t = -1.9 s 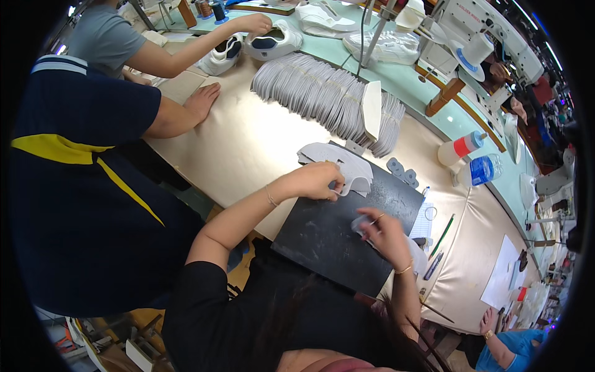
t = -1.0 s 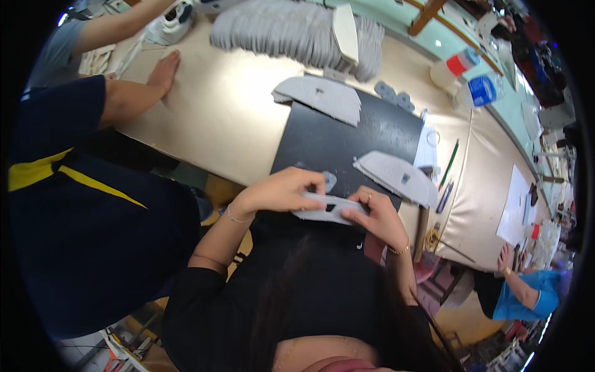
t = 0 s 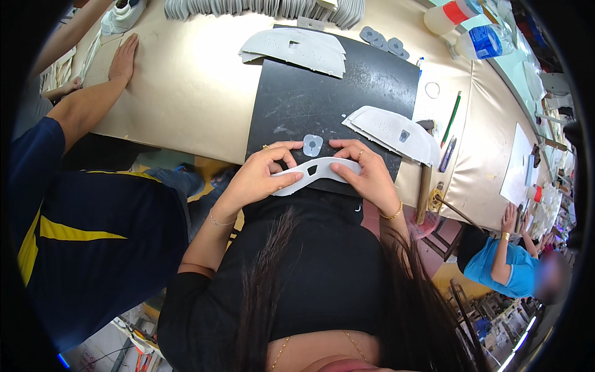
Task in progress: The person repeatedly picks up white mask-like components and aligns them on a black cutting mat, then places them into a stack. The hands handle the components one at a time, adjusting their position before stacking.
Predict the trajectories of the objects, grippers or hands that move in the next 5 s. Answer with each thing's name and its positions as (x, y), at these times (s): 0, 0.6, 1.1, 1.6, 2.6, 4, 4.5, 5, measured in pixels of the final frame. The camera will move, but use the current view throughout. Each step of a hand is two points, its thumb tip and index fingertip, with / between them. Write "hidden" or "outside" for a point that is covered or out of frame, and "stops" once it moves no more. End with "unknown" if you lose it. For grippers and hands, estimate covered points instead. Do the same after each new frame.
light grey curved panel with cutout: (313, 170) (312, 172) (313, 149) (313, 148) (314, 147) (310, 147) (309, 151) (399, 133)
small blue-grey plastic insert: (312, 145) (313, 147) (313, 147) (313, 147) (313, 147) (312, 146) (311, 149) (402, 132)
left hand: (300, 175)/(290, 175) (299, 177)/(291, 173) (301, 153)/(294, 136) (300, 151)/(292, 136) (301, 150)/(293, 135) (298, 168)/(312, 155) (288, 133)/(301, 119) (277, 45)/(274, 32)
right hand: (333, 166)/(335, 161) (334, 166)/(336, 161) (327, 154)/(337, 144) (328, 154)/(337, 146) (329, 152)/(337, 144) (334, 154)/(315, 136) (325, 147)/(327, 139) (423, 123)/(428, 116)

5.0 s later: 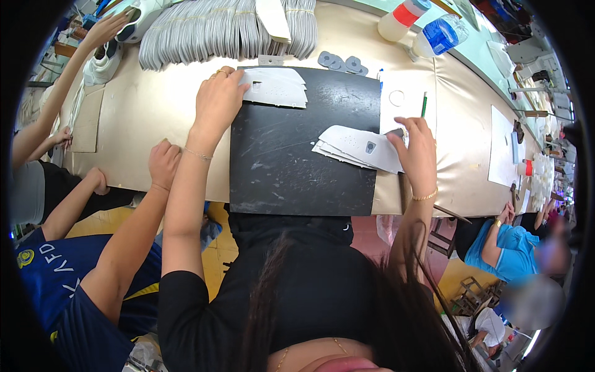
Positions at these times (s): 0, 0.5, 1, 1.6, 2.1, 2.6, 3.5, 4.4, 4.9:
light grey curved panel with cutout: (260, 86) (257, 85) (278, 124) (274, 185) (298, 197) (296, 191) (294, 170) stops
small blue-grey plastic insert: hidden (325, 59) (326, 61) (329, 59) (287, 169) stops
left hand: (243, 86)/(238, 74) (244, 86)/(240, 81) (263, 142)/(260, 133) (265, 191)/(260, 183) (286, 211)/(291, 204) (284, 195)/(282, 191) (281, 172)/(272, 160) stops
right hand: (391, 132)/(395, 124) (328, 57)/(327, 49) (328, 60)/(326, 51) (329, 54)/(331, 50) (290, 171)/(285, 158) (312, 194)/(314, 187) (306, 170)/(314, 160) unknown

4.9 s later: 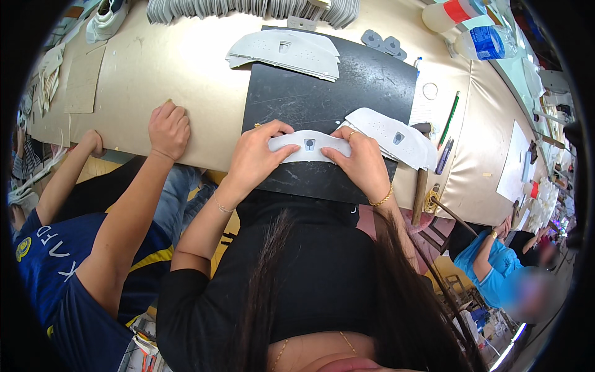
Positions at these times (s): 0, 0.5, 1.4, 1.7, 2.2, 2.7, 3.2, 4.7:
light grey curved panel with cutout: (310, 146) (310, 146) (309, 145) (307, 144) (315, 152) (391, 141) stops
light grey curved panel with cutout: (284, 49) (284, 49) (284, 49) (284, 49) (284, 49) (284, 47) (303, 90) (307, 170)
small blue-grey plastic insert: (310, 144) (310, 144) (309, 144) (309, 144) (317, 152) (393, 141) stops
small blue-grey plastic insert: hidden hidden hidden hidden hidden (369, 39) (371, 40) (307, 150)
left hand: (297, 147)/(289, 131) (297, 147)/(288, 132) (294, 159)/(304, 146) (291, 167)/(306, 152) (267, 64)/(275, 45) (258, 46)/(265, 37) (278, 106)/(279, 98) (292, 173)/(285, 158)
right hand: (325, 150)/(334, 141) (324, 150)/(333, 138) (327, 154)/(310, 136) (324, 150)/(314, 132) (336, 155)/(339, 147) (385, 42)/(371, 32) (386, 42)/(381, 38) (332, 169)/(338, 161)

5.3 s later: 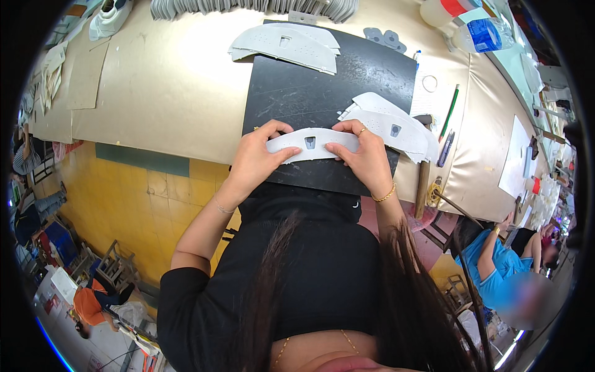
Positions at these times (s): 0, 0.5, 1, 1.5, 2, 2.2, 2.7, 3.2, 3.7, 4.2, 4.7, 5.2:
light grey curved panel with cutout: (311, 143) (311, 142) (310, 143) (310, 142) (309, 142) (308, 142) (309, 141) (317, 155) (414, 145) (409, 141) stops
light grey curved panel with cutout: (284, 43) (284, 43) (284, 43) (284, 43) (284, 43) (284, 43) (284, 43) (284, 43) (284, 43) (294, 63) (316, 99) (299, 134)
small blue-grey plastic insert: (311, 143) (311, 143) (311, 143) (311, 143) (311, 143) (309, 141) (308, 139) (313, 149) (397, 136) stops
small blue-grey plastic insert: hidden hidden hidden hidden hidden hidden hidden hidden hidden hidden (381, 35) (393, 31)
left hand: (298, 150)/(288, 132) (298, 149)/(287, 130) (298, 149)/(287, 130) (297, 148)/(288, 130) (292, 146)/(290, 128) (295, 153)/(301, 141) (287, 160)/(305, 148) (254, 44)/(261, 24) (255, 44)/(258, 32) (276, 92)/(276, 84) (296, 90)/(291, 80) (294, 109)/(298, 102)
right hand: (327, 145)/(336, 132) (327, 144)/(335, 131) (327, 144)/(334, 131) (327, 143)/(334, 132) (330, 145)/(325, 127) (328, 150)/(311, 133) (326, 141)/(319, 121) (326, 145)/(324, 136) (411, 116)/(416, 111) (397, 56)/(395, 54) (384, 35)/(386, 30) (396, 32)/(397, 26)

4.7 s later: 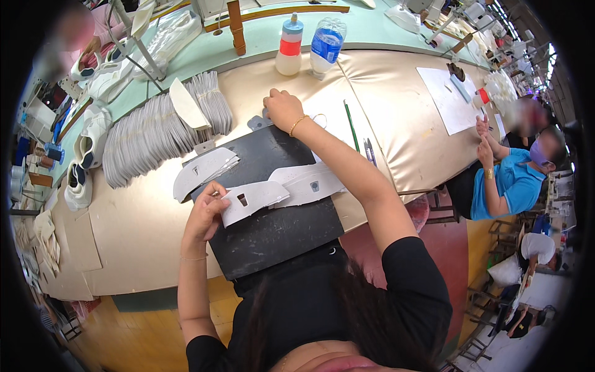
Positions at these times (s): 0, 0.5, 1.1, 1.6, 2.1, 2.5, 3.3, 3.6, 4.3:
light grey curved panel with cutout: (244, 200) (243, 231) (266, 226) (272, 230) (269, 239) (291, 263) (273, 250) (275, 251) (271, 244)
light grey curved panel with cutout: hidden (239, 194) (251, 196) (246, 202) (245, 203) (219, 201) (224, 198) stops
small blue-grey plastic insert: (268, 113) (271, 104) (258, 182) (257, 202) (259, 209) (255, 210) (248, 213) (253, 229) (250, 232)
left hand: (226, 202)/(220, 198) (228, 218)/(230, 212) (261, 233)/(257, 229) (261, 238)/(259, 226) (262, 246)/(260, 230) (286, 270)/(298, 252) (270, 259)/(268, 242) (271, 259)/(267, 246) (264, 252)/(256, 243)
right hand: (269, 111)/(268, 105) (273, 103)/(271, 98) (254, 176)/(249, 173) (253, 195)/(249, 197) (259, 200)/(256, 203) (233, 195)/(230, 198) (251, 208)/(249, 205) (258, 224)/(255, 217) (283, 243)/(289, 233)

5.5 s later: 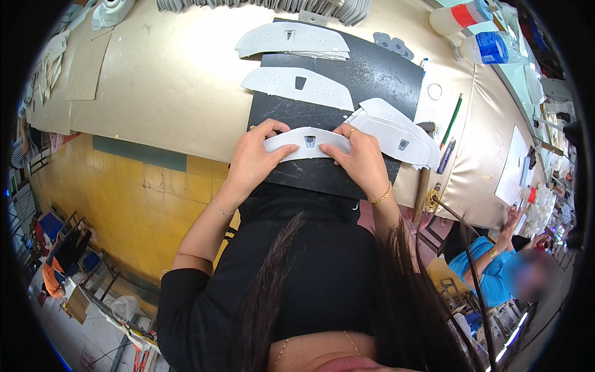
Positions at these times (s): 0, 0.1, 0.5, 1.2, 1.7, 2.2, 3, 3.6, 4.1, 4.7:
left hand: (294, 147)/(285, 132) (294, 148)/(285, 132) (295, 147)/(286, 132) (294, 147)/(285, 131) (290, 146)/(288, 129) (291, 151)/(308, 142) (291, 162)/(307, 141) (289, 161)/(308, 142) (293, 160)/(307, 140) (283, 92)/(287, 69)
right hand: (322, 147)/(333, 140) (322, 146)/(333, 139) (323, 145)/(333, 139) (323, 144)/(333, 138) (324, 147)/(325, 127) (320, 145)/(310, 132) (324, 153)/(317, 133) (326, 163)/(318, 143) (324, 151)/(322, 129) (330, 148)/(332, 139)

